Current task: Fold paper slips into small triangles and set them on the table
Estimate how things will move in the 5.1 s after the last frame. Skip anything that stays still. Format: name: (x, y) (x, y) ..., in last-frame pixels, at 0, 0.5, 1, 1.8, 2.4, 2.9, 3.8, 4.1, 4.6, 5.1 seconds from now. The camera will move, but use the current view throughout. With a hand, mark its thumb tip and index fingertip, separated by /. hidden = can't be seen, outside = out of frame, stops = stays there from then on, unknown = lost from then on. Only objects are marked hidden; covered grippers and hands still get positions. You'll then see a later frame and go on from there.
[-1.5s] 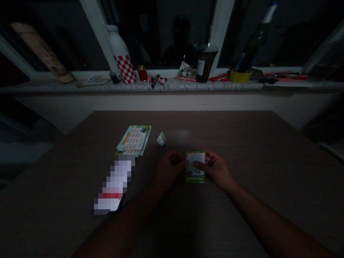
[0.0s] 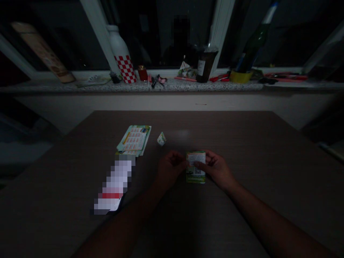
green and white printed paper slip: (196, 167) (196, 167) (196, 167) (196, 167) (196, 167) (195, 167) (190, 167) stops
left hand: (190, 163)/(183, 161) (190, 162)/(183, 161) (189, 162)/(183, 160) (189, 163)/(183, 161) (189, 162)/(183, 160) (188, 161)/(178, 156) (182, 161)/(174, 156) (178, 161)/(175, 159) stops
right hand: (195, 164)/(196, 156) (196, 163)/(196, 155) (196, 163)/(196, 155) (195, 163)/(196, 156) (195, 164)/(196, 155) (195, 164)/(197, 155) (193, 164)/(195, 158) (200, 159)/(201, 151) (196, 167)/(195, 163) (198, 178)/(195, 164)

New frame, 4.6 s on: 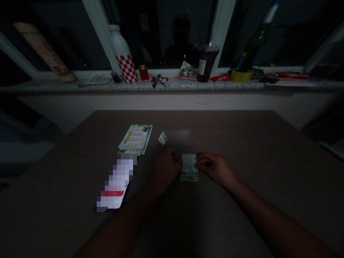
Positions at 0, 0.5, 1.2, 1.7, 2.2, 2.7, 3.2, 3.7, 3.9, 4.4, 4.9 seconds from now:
green and white printed paper slip: (189, 167) (189, 167) (189, 167) (189, 158) (194, 166) (192, 159) (194, 162) (194, 163) (193, 162) (191, 160) (196, 162)
left hand: (180, 161)/(177, 158) (180, 161)/(177, 157) (179, 161)/(177, 158) (182, 154)/(172, 152) (185, 157)/(176, 156) (179, 155)/(183, 154) (191, 165)/(188, 164) (190, 161)/(186, 165) (186, 158)/(184, 162) (183, 158)/(185, 149) (194, 167)/(193, 169)
right hand: (197, 166)/(197, 162) (199, 177)/(197, 163) (200, 178)/(196, 153) (199, 164)/(198, 153) (204, 162)/(200, 151) (205, 163)/(203, 161) (200, 166)/(197, 163) (198, 169)/(195, 168) (198, 170)/(196, 169) (203, 167)/(199, 166) (199, 166)/(198, 166)

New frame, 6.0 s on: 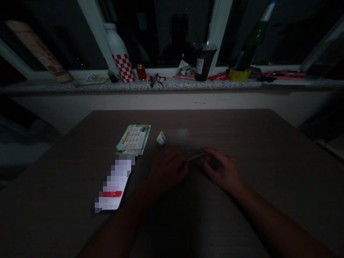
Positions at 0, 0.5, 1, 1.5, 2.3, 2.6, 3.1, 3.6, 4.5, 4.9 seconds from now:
green and white printed paper slip: (195, 157) (199, 154) (195, 159) (195, 160) (195, 159) (194, 162) (191, 159) (191, 158) (198, 164) (201, 172)
left hand: (186, 163)/(186, 163) (192, 172)/(192, 171) (190, 165)/(193, 152) (192, 167)/(193, 166) (189, 166)/(189, 168) (190, 165)/(190, 163) (183, 161)/(183, 162) (175, 156)/(175, 159) (183, 164)/(185, 155) (190, 175)/(193, 169)
right hand: (203, 161)/(200, 150) (205, 160)/(202, 158) (199, 167)/(197, 157) (200, 167)/(197, 164) (205, 162)/(202, 155) (201, 165)/(199, 164) (201, 166)/(201, 167) (206, 162)/(205, 160) (206, 156)/(203, 155) (202, 164)/(197, 160)

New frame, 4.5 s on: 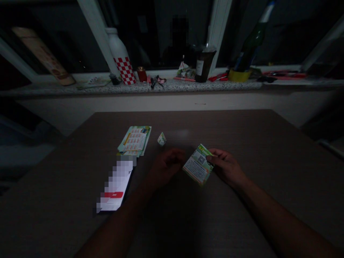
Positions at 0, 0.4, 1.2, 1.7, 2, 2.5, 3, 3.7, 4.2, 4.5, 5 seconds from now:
green and white printed paper slip: (199, 165) (202, 173) (194, 162) (200, 161) (197, 165) (200, 167) (198, 165) (189, 177) (191, 174) (190, 170) (192, 169)
left hand: (183, 165)/(185, 156) (191, 176)/(193, 170) (184, 161)/(182, 167) (191, 166)/(191, 160) (191, 164)/(187, 153) (189, 161)/(191, 160) (184, 157)/(183, 160) (189, 164)/(190, 167) (192, 167)/(192, 168) (188, 164)/(188, 164) (189, 165)/(190, 165)
right hand: (206, 157)/(204, 156) (202, 165)/(198, 161) (205, 162)/(202, 156) (198, 166)/(197, 158) (201, 162)/(201, 157) (204, 160)/(199, 156) (208, 157)/(200, 155) (199, 173)/(201, 177) (201, 172)/(200, 167) (199, 168)/(197, 164) (200, 167)/(198, 165)

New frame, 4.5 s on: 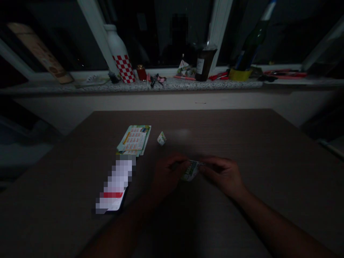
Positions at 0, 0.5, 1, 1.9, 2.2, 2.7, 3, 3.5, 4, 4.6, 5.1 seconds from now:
green and white printed paper slip: (191, 170) (192, 169) (192, 169) (191, 168) (192, 167) (192, 163) (192, 163) (190, 163) (188, 169) (193, 166) (193, 166)
left hand: (188, 163)/(189, 163) (189, 164)/(190, 165) (188, 165)/(190, 165) (187, 164)/(190, 164) (188, 166)/(190, 165) (190, 170)/(191, 162) (191, 170)/(193, 169) (188, 168)/(189, 168) (186, 171)/(187, 171) (180, 168)/(181, 167) (192, 173)/(195, 170)
right hand: (200, 168)/(198, 163) (200, 167)/(199, 165) (200, 167)/(199, 165) (201, 167)/(199, 165) (203, 168)/(201, 167) (203, 168)/(199, 167) (199, 171)/(194, 169) (197, 170)/(192, 166) (192, 173)/(188, 173) (204, 175)/(203, 176) (200, 175)/(198, 172)

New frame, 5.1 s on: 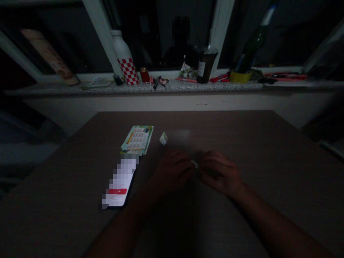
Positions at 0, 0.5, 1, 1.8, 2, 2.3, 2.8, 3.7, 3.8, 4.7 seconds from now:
green and white printed paper slip: (195, 164) (199, 175) (196, 175) (181, 157) (190, 164) (196, 165) (196, 164) (199, 168) (199, 166) (193, 155)
left hand: (194, 171)/(196, 168) (196, 171)/(198, 171) (193, 168)/(194, 168) (175, 151)/(177, 152) (182, 155)/(182, 156) (189, 161)/(190, 162) (189, 167)/(191, 164) (196, 172)/(197, 173) (193, 169)/(194, 169) (189, 160)/(192, 163)
right hand: (201, 173)/(199, 170) (203, 172)/(201, 172) (201, 171)/(199, 170) (206, 167)/(205, 169) (206, 164)/(203, 165) (202, 168)/(201, 165) (205, 168)/(203, 166) (205, 171)/(205, 173) (208, 169)/(208, 170) (196, 175)/(194, 173)

